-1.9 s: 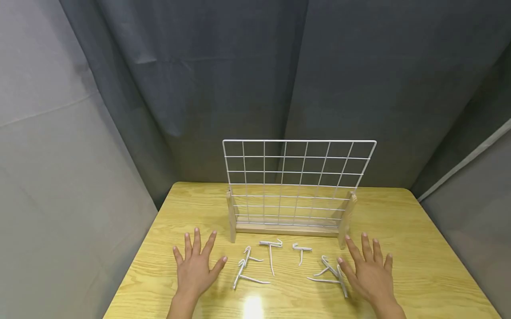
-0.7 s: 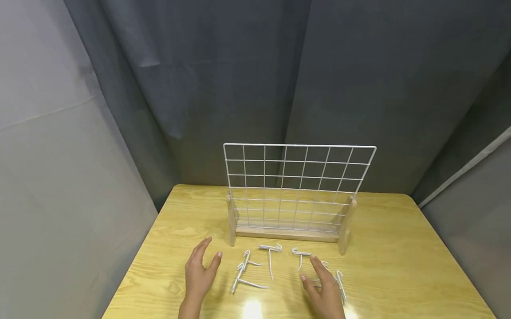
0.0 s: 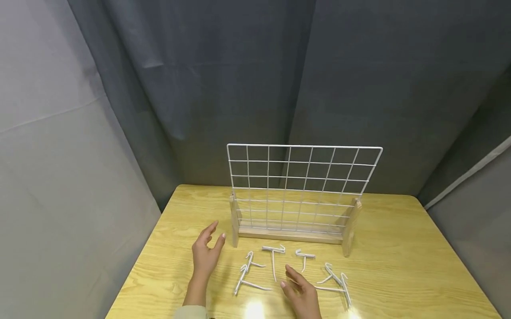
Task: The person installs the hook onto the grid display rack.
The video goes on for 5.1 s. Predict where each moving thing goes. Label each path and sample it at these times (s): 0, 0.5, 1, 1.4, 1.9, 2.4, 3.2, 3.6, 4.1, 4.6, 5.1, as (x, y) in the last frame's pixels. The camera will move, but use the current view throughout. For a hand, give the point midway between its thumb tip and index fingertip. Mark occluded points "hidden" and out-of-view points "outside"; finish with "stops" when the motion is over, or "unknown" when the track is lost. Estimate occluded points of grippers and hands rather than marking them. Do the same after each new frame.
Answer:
long white wire hook: (244, 283) (244, 283) (244, 283) (244, 283) (244, 283) (244, 283) (244, 281) (246, 275) (250, 265) (253, 254) (256, 243)
left hand: (230, 227) (232, 220) (237, 214) (240, 209) (241, 200) stops
right hand: (290, 271) (275, 271) (267, 272) (264, 272) (263, 276) (261, 281) (262, 283) (264, 280) (266, 270) (268, 260) (270, 250)

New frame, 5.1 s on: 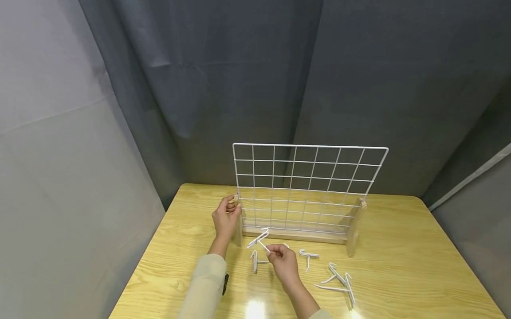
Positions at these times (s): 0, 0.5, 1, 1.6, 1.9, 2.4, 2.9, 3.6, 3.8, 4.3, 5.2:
long white wire hook: (260, 242) (261, 238) (261, 229) (256, 223) (256, 218) (261, 204) (264, 197) (261, 200) (261, 201) (260, 199) (264, 201)
right hand: (275, 249) (276, 244) (274, 237) (272, 227) (271, 222) (274, 209) (276, 203) (274, 205) stops

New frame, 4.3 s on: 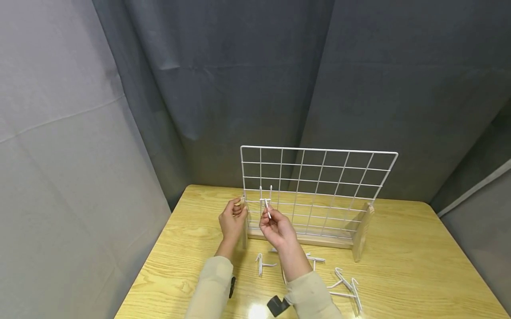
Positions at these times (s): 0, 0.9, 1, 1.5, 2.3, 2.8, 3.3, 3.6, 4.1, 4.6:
right hand: (274, 205) (277, 207) (278, 207) (277, 222) (279, 239) (276, 247) (277, 253) (279, 255) (278, 258) (275, 263)

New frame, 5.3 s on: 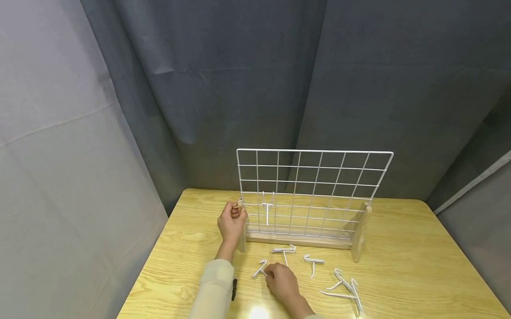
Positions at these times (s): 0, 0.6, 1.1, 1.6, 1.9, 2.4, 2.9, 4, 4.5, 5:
short white wire hook: (261, 269) (261, 269) (261, 268) (262, 269) (264, 267) (272, 262) (276, 253) (286, 221) (288, 206) (286, 203)
right hand: (274, 272) (272, 269) (272, 271) (272, 271) (275, 269) (281, 266) (282, 256) (291, 223) (294, 208) (293, 204)

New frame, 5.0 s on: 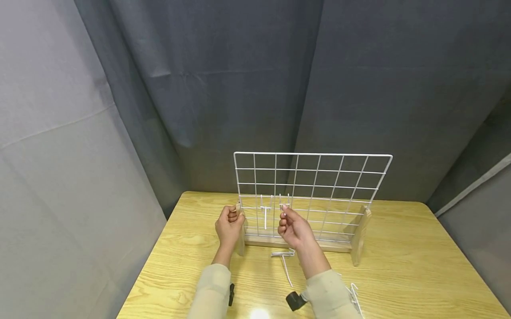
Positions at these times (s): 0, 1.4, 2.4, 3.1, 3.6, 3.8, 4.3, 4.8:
right hand: (291, 207) (297, 230) (297, 252) (297, 259) (292, 262) stops

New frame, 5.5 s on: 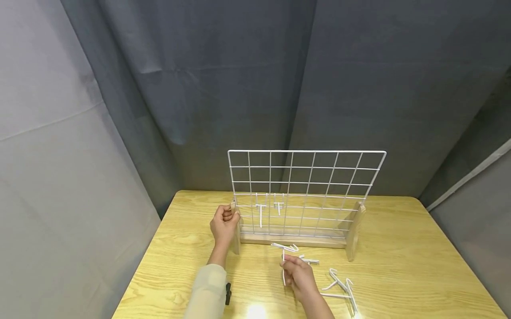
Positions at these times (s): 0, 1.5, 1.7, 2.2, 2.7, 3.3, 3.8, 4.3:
long white wire hook: (283, 251) (296, 222) (296, 216) (297, 207) stops
right hand: (288, 257) (301, 225) (302, 220) (303, 210) (306, 210) (304, 211) (307, 218) (312, 231)

